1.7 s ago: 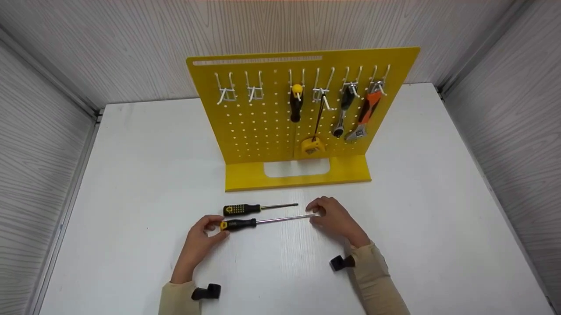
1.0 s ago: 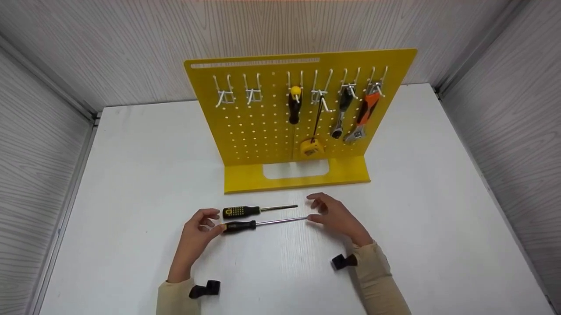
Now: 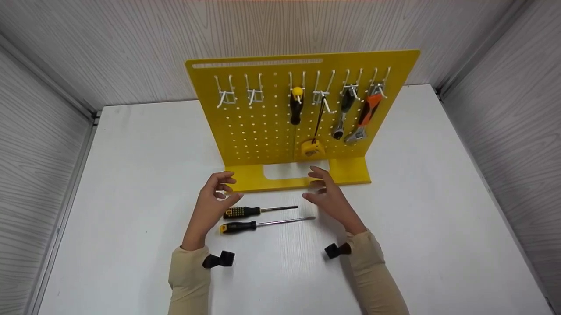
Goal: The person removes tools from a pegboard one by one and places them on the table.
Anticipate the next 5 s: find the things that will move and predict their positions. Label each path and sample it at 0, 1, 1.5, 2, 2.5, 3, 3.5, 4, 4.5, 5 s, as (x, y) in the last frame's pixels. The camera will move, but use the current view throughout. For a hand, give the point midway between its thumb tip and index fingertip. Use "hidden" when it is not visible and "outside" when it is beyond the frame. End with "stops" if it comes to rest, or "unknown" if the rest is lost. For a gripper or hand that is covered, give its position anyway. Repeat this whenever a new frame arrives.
left hand: (236, 180) (264, 140) (281, 125) (291, 119) (294, 114) (294, 115) (295, 115) (296, 113) (296, 114) (297, 118)
right hand: (303, 176) (299, 155) (297, 143) (294, 139) (293, 139) (293, 146) (293, 161) (294, 171) (295, 177) (296, 179)

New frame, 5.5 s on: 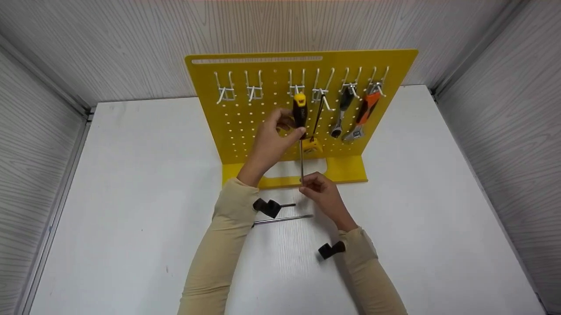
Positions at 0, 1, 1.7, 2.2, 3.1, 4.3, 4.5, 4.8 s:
long screwdriver with black and yellow handle: (301, 126) (306, 132) (305, 141) (316, 154) (327, 174) (325, 189) stops
left hand: (297, 119) (297, 117) (289, 129) (292, 146) (302, 172) (302, 188) stops
right hand: (297, 180) (313, 175) (342, 167) (361, 165) (379, 169) (372, 181) (371, 182) (371, 186)

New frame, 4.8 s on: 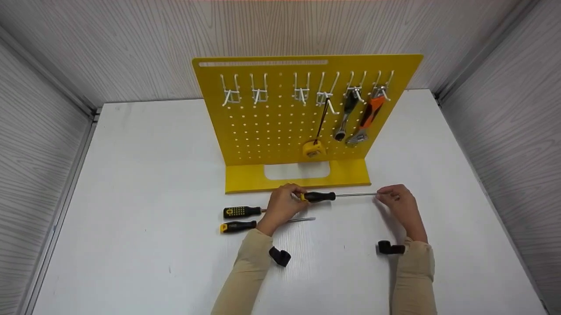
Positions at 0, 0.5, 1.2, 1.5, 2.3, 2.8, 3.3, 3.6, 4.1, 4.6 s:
left hand: (305, 194) (303, 198) (302, 199) (302, 199) (302, 191) (301, 178) (301, 160) (299, 151) (307, 138) (314, 128)
right hand: (374, 189) (373, 192) (372, 194) (372, 193) (374, 187) (370, 179) (353, 164) (342, 161) (326, 162) (318, 157)

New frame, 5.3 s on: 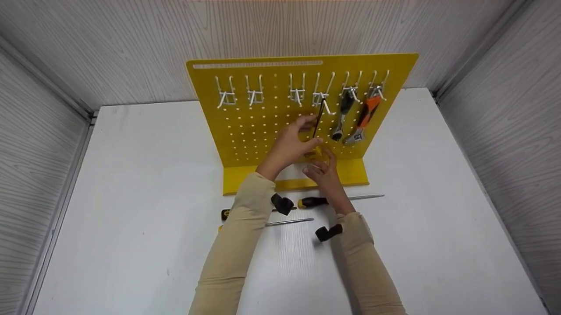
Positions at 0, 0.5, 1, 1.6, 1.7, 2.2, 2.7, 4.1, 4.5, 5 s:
yellow tape measure with black strap: (316, 153) (313, 156) (308, 161) (307, 166) (308, 166) (313, 168) (320, 172) (360, 177) (366, 182) (375, 184)
left hand: (316, 124) (318, 127) (318, 129) (321, 134) (321, 134) (325, 137) (326, 142) (316, 160) (322, 168) (321, 175)
right hand: (310, 153) (305, 154) (302, 157) (304, 158) (305, 159) (310, 162) (316, 165) (353, 171) (360, 176) (368, 179)

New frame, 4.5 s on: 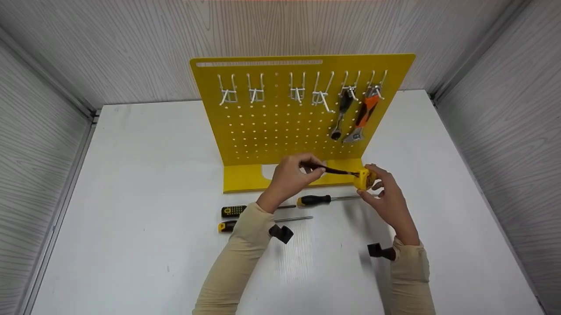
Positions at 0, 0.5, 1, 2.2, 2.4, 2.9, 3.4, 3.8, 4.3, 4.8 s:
yellow tape measure with black strap: (365, 179) (372, 181) (382, 184) (390, 203) stops
left hand: (321, 165) (320, 173) (315, 176) (321, 200) (321, 203) (323, 207) (321, 206) (321, 207) (320, 202) (317, 192)
right hand: (358, 174) (367, 178) (377, 182) (385, 199) (383, 201) (384, 204) (381, 204) (380, 204) (387, 200) (389, 192)

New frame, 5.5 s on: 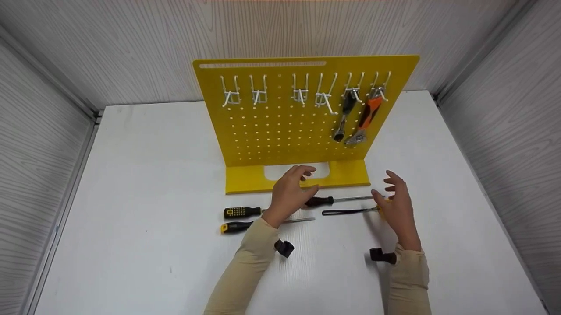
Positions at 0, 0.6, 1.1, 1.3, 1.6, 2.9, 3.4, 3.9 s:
left hand: (315, 175) (319, 158) (321, 146) (322, 139) (325, 132) (338, 126) stops
right hand: (376, 177) (356, 162) (344, 155) (341, 151) (341, 145) (338, 133) (336, 138) (333, 143)

